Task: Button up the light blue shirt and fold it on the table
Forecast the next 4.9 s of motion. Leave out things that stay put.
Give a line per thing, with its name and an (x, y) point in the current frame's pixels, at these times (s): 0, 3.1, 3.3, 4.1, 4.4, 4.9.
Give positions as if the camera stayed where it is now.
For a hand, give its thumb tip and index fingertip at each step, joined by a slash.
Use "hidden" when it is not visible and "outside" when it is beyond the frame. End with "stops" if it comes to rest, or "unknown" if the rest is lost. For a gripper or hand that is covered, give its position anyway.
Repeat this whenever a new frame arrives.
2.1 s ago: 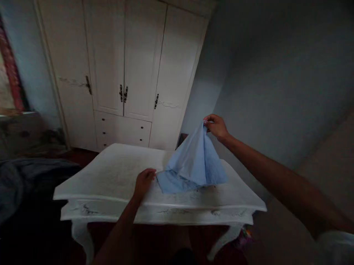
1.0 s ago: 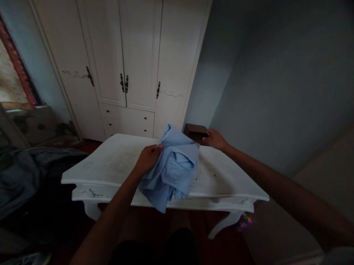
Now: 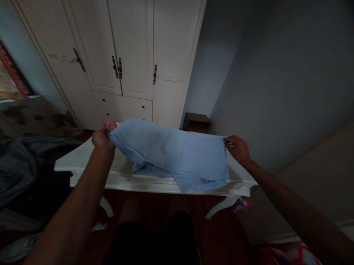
light blue button-up shirt: (174, 155) (165, 162) (164, 162) (161, 165) (164, 167) (172, 153)
right hand: (225, 144)/(221, 142) (285, 128)/(282, 131) (240, 128)/(235, 137) (194, 155)/(193, 151) (199, 163)/(192, 157) (217, 127)/(213, 122)

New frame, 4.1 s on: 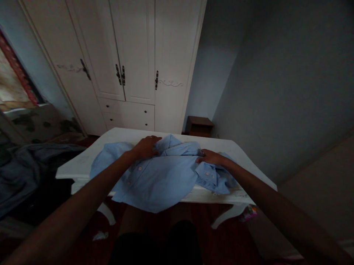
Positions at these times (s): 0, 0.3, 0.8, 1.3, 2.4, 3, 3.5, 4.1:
light blue button-up shirt: (163, 171) (165, 174) (174, 159) (170, 167) (169, 168) (165, 162) (170, 162) (167, 161)
left hand: (160, 152)/(160, 138) (161, 156)/(164, 150) (121, 118)/(121, 121) (136, 133)/(132, 130) (160, 162)/(162, 155) (171, 170)/(172, 168) (183, 184)/(180, 177) (180, 175)/(176, 178)
right hand: (197, 160)/(195, 156) (202, 169)/(195, 163) (220, 131)/(216, 126) (189, 181)/(184, 166) (183, 162)/(184, 162) (178, 178)/(180, 173) (184, 177)/(185, 181) (179, 175)/(180, 176)

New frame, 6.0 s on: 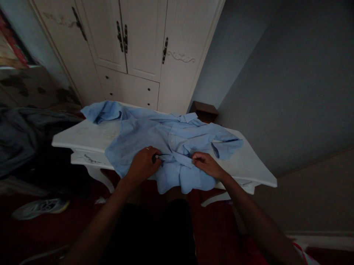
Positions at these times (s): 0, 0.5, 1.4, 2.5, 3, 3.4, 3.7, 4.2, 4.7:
left hand: (159, 159)/(161, 155) (172, 157)/(171, 150) (173, 154)/(177, 153) (172, 154)/(177, 155) (174, 155)/(179, 156) (166, 155)/(168, 158) (171, 152)/(164, 156) (172, 150)/(170, 152) (170, 149)/(172, 151)
right hand: (192, 162)/(195, 165) (173, 157)/(173, 159) (178, 153)/(179, 157) (179, 153)/(178, 157) (179, 151)/(180, 155) (190, 147)/(189, 149) (187, 155)/(191, 160) (171, 151)/(174, 150) (178, 149)/(175, 151)

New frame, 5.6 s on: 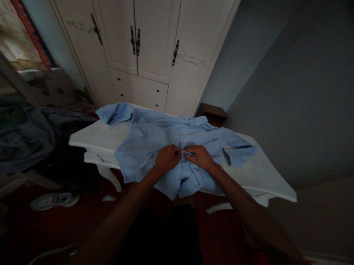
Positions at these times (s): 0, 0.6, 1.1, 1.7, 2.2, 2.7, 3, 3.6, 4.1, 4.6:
left hand: (180, 152)/(180, 154) (178, 152)/(180, 155) (179, 153)/(180, 153) (177, 153)/(180, 153) (177, 152)/(180, 154) (185, 151)/(186, 152) (176, 147)/(175, 149) (180, 139)/(177, 141) (175, 144)/(184, 144) (186, 143)/(185, 143)
right hand: (185, 154)/(182, 154) (183, 153)/(183, 156) (182, 152)/(188, 156) (183, 151)/(186, 155) (183, 150)/(185, 154) (185, 147)/(189, 151) (188, 147)/(191, 150) (198, 143)/(197, 145) (185, 146)/(183, 146) (188, 140)/(188, 140)

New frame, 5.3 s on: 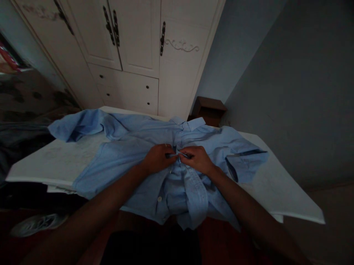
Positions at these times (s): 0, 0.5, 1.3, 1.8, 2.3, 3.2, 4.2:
left hand: (177, 157)/(175, 160) (177, 156)/(177, 159) (175, 155)/(176, 159) (176, 156)/(176, 160) (180, 157)/(181, 160) (177, 156)/(176, 150) (183, 148)/(180, 151)
right hand: (179, 156)/(178, 157) (182, 155)/(181, 158) (180, 154)/(179, 157) (180, 153)/(179, 156) (184, 149)/(184, 153) (198, 162)/(203, 163) (187, 145)/(187, 148)

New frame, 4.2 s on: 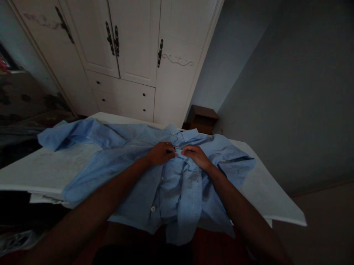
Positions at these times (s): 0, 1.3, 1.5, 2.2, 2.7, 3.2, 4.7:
left hand: (177, 155)/(175, 158) (175, 155)/(174, 159) (176, 155)/(174, 158) (176, 156)/(175, 159) (177, 157)/(180, 158) (178, 155)/(174, 149) (178, 151)/(177, 153)
right hand: (181, 152)/(182, 155) (178, 152)/(179, 157) (180, 152)/(180, 156) (180, 152)/(179, 155) (182, 149)/(182, 152) (194, 160)/(199, 162) (183, 151)/(184, 156)

